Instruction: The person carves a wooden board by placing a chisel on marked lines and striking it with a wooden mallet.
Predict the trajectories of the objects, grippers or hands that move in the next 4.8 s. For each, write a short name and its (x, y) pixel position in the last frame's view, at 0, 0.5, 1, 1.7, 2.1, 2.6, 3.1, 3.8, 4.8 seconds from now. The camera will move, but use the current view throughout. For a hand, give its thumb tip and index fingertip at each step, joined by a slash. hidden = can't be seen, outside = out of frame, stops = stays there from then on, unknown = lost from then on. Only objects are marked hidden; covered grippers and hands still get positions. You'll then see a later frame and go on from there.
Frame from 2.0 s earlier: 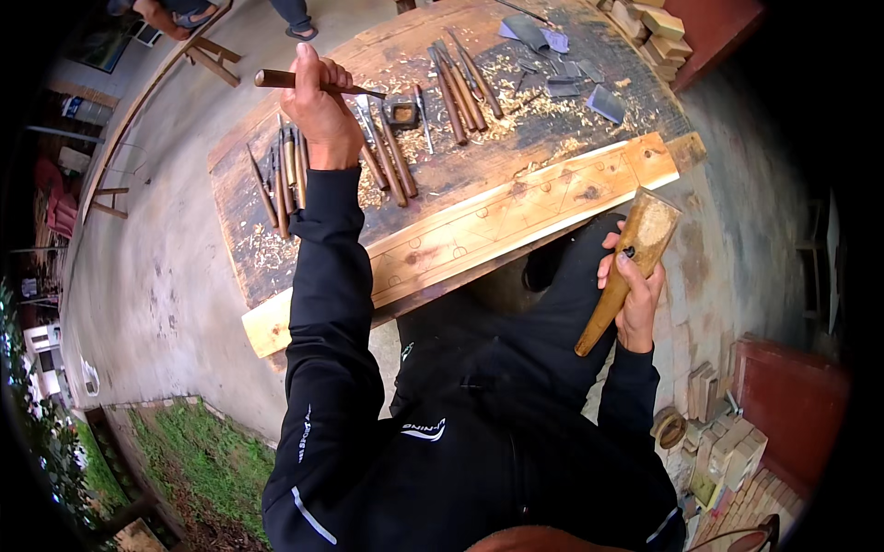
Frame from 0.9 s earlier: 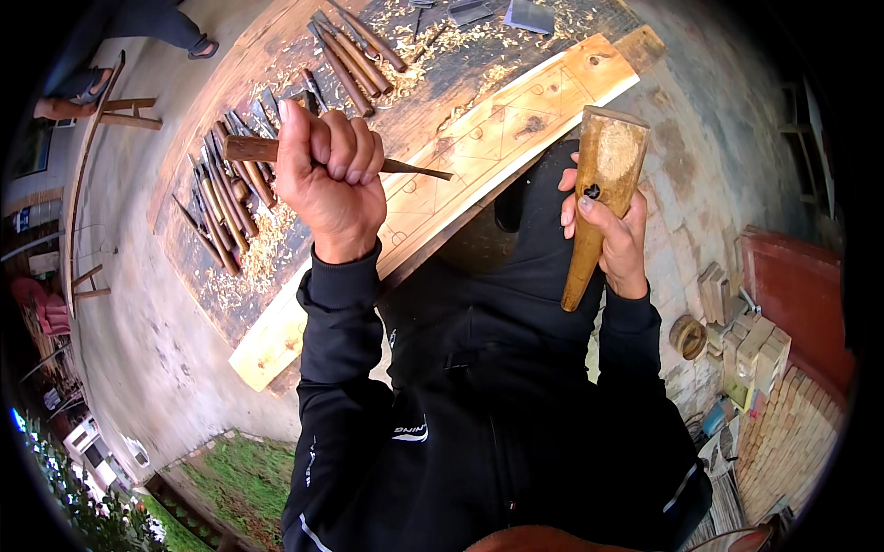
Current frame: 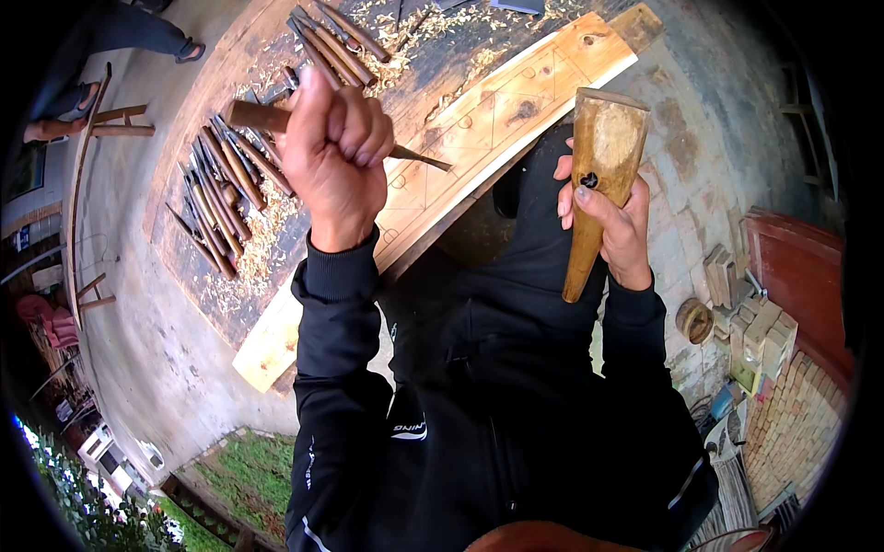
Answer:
wood-handled chisel: (338, 138) (360, 115) (407, 93) (386, 130) (420, 129) (413, 163) (400, 150) (462, 118) (499, 149)
wooden mallet: (598, 185) (598, 183) (602, 183) (606, 151) hidden (575, 122) outside (768, 66) (784, 127)
left hand: (300, 75)/(326, 135) (351, 37)/(363, 112) (442, 40)/(435, 96) (416, 64)/(418, 132) (470, 88)/(447, 152) (443, 100)/(445, 143) (436, 94)/(408, 157) (533, 105)/(482, 160) (578, 174)/(524, 169)
right hand: (580, 187)/(573, 143) (581, 185)/(574, 142) (583, 183)/(576, 139) (584, 170)/(591, 126) unknown

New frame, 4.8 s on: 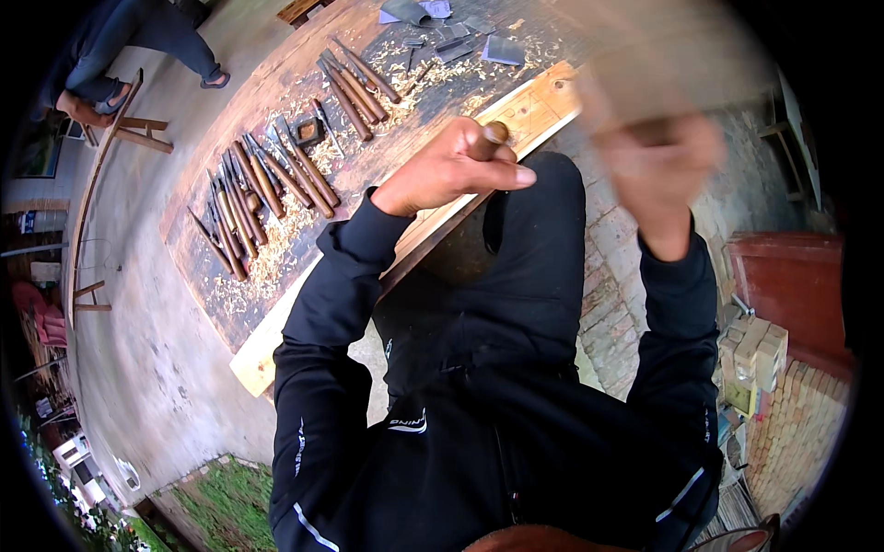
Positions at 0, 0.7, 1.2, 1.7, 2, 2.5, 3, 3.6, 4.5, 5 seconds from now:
wood-handled chisel: (478, 152) (471, 142) (466, 135) (448, 133) (445, 138) (445, 128) (442, 151) (458, 161) (412, 154) (489, 183)
wooden mallet: (663, 83) (565, 123) (589, 65) (564, 59) (510, 92) (669, 50) (505, 87) (522, 89) (652, 50) (651, 123)
left hand: (536, 166)/(497, 166) (540, 179)/(546, 136) (505, 106)/(486, 144) (497, 111)/(458, 160) (494, 110)/(484, 137) (489, 97)/(462, 151) (493, 136)/(448, 166) (513, 168)/(467, 185) (441, 118)/(441, 161) (536, 159)/(512, 185)
right hand: (599, 92)/(593, 37) (588, 123)/(564, 65) (582, 90)/(573, 31) (575, 65)/outside (543, 101)/(512, 25) (612, 12)/outside (534, 90)/(505, 19) (535, 68)/(477, 15) (601, 53)/outside (661, 127)/(704, 70)

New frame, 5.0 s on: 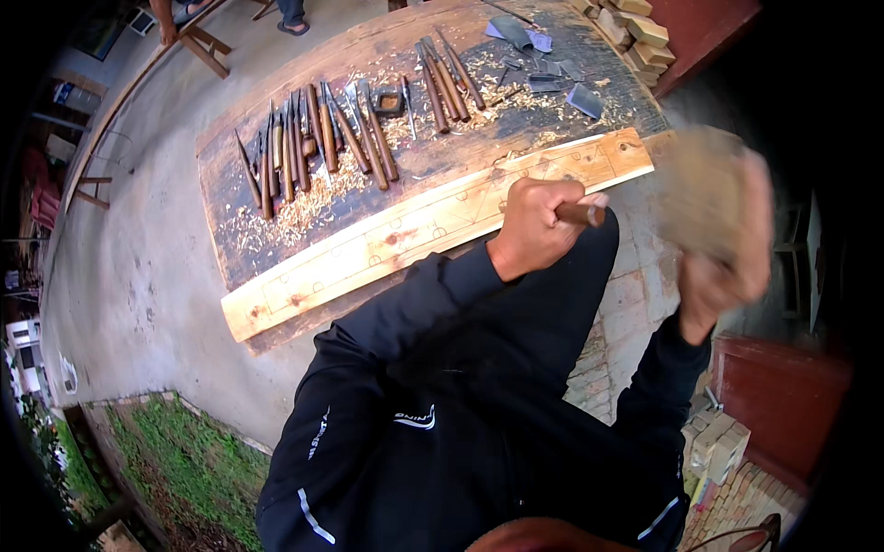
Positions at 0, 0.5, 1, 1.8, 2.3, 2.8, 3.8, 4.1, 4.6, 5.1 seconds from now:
wood-handled chisel: (557, 211) (560, 216) (541, 205) (505, 185) (503, 170) (511, 166) (507, 157) (525, 185) (547, 212) (323, 81)
wooden mallet: (704, 207) (758, 274) (607, 188) (626, 154) (614, 155) (653, 96) (663, 131) (755, 193) (706, 282) (614, 257)
left hand: (604, 205)/(574, 220) (602, 208)/(573, 221) (526, 189)/(522, 177) (532, 140)/(529, 176) (541, 150)/(532, 157) (547, 141)/(525, 173) (542, 141)/(507, 167) (566, 187)/(526, 211) (595, 218)/(551, 224) (290, 34)/(317, 77)
right hand: (711, 212)/(757, 180) (708, 214)/(754, 186) (624, 189)/(627, 143) (622, 157)/(672, 91) (613, 133)/(637, 83) (664, 127)/(707, 80) (658, 141)/(712, 89) (718, 190)/(771, 148) (673, 204)/(682, 165) (607, 249)/(612, 222)

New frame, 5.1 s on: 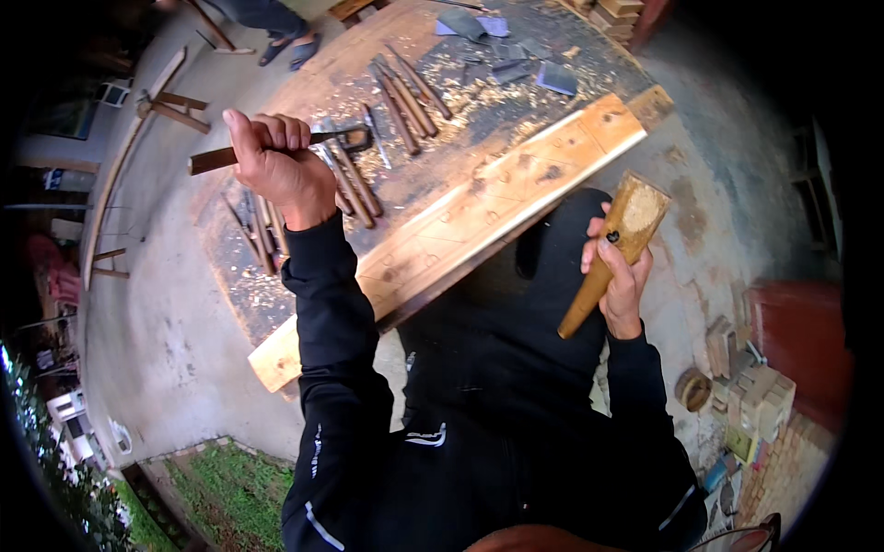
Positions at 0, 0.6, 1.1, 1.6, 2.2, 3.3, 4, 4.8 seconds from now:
wood-handled chisel: (269, 149) (299, 131) (445, 186) (433, 235) (373, 289) (396, 204) (393, 198) (420, 171)
long pale wooden board with markings: (449, 228) (449, 228) (449, 228) (462, 217) (392, 268) (379, 278) stops
left hand: (221, 116)/(263, 146) (270, 93)/(288, 122) (488, 184)/(460, 170) (489, 248)/(470, 185) (418, 297)/(399, 234) (337, 162)/(385, 204) (350, 146)/(378, 198) (407, 120)/(421, 179)
right hand: (608, 242)/(610, 210) (603, 239)/(602, 222) (602, 237)/(601, 224) (600, 239)/(600, 225) (604, 239)/(601, 222) (603, 239)/(605, 209) stops

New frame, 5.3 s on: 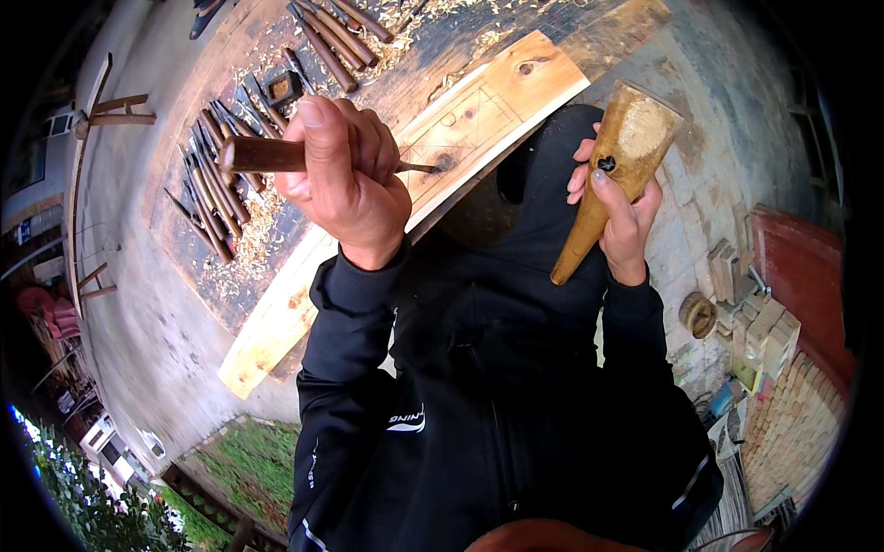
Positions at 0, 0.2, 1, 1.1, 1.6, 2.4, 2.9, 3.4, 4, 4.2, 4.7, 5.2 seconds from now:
wood-handled chisel: (331, 159) (344, 162) (370, 169) (378, 165) (381, 178) (386, 154) (391, 144) (387, 144) (389, 136) (394, 131) (457, 159) (484, 161)
wooden mallet: (616, 172) (615, 174) (553, 141) (592, 141) (531, 158) outside (460, 103) (467, 55) (458, 38) hidden (559, 93) hidden
left hand: (298, 100)/(339, 170) (331, 99)/(355, 168) (393, 113)/(405, 130) (403, 114)/(413, 134) (400, 113)/(408, 139) (417, 104)/(399, 164) (406, 85)/(405, 134) (412, 92)/(394, 151) (427, 108)/(382, 157) (439, 105)/(390, 154) (523, 168)/(460, 197) (553, 175)/(466, 188)
right hand: (598, 170)/(593, 146) (597, 170)/(593, 148) (494, 107)/outside (506, 105)/outside (467, 72)/outside unknown

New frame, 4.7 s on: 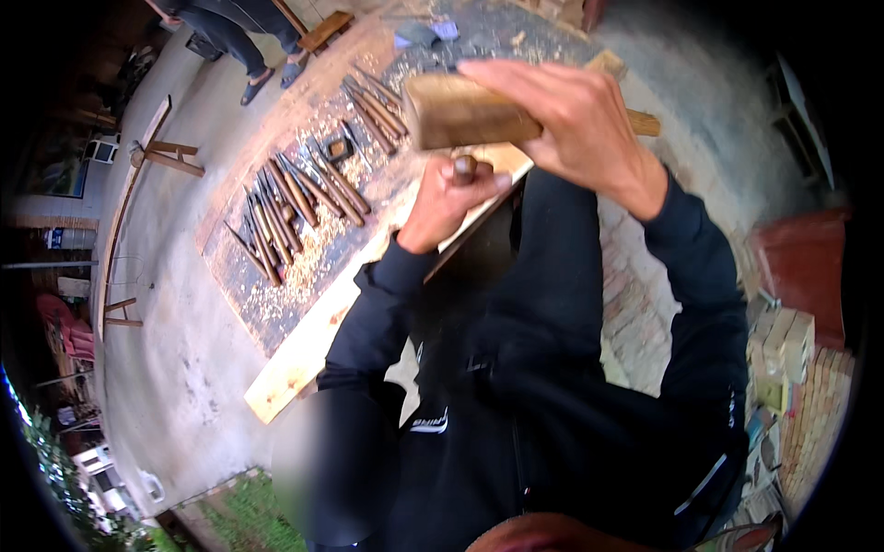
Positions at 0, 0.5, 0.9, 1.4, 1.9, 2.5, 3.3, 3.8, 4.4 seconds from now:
wood-handled chisel: (463, 174) (480, 174) (472, 166) (462, 155) (436, 155) (440, 161) (419, 168) (418, 170) (417, 179)
wooden mallet: (508, 116) (656, 70) (544, 123) (519, 105) (559, 68) (495, 79) (484, 87) (476, 93) (483, 113)
left hand: (504, 175)/(467, 202) (525, 179)/(470, 194) (521, 174)/(525, 148) (503, 130)/(491, 154) (464, 120)/(460, 166) (477, 134)/(455, 180) (441, 124)/(436, 174) (431, 126)/(434, 169) (430, 141)/(437, 177)
right hand: (519, 113)/(470, 71) (595, 99)/(592, 32) (566, 112)/(536, 62) (530, 102)/(498, 42) (508, 74)/outside (513, 67)/(489, 2) (482, 28)/outside (475, 70)/(448, 11) (481, 101)/(453, 39)

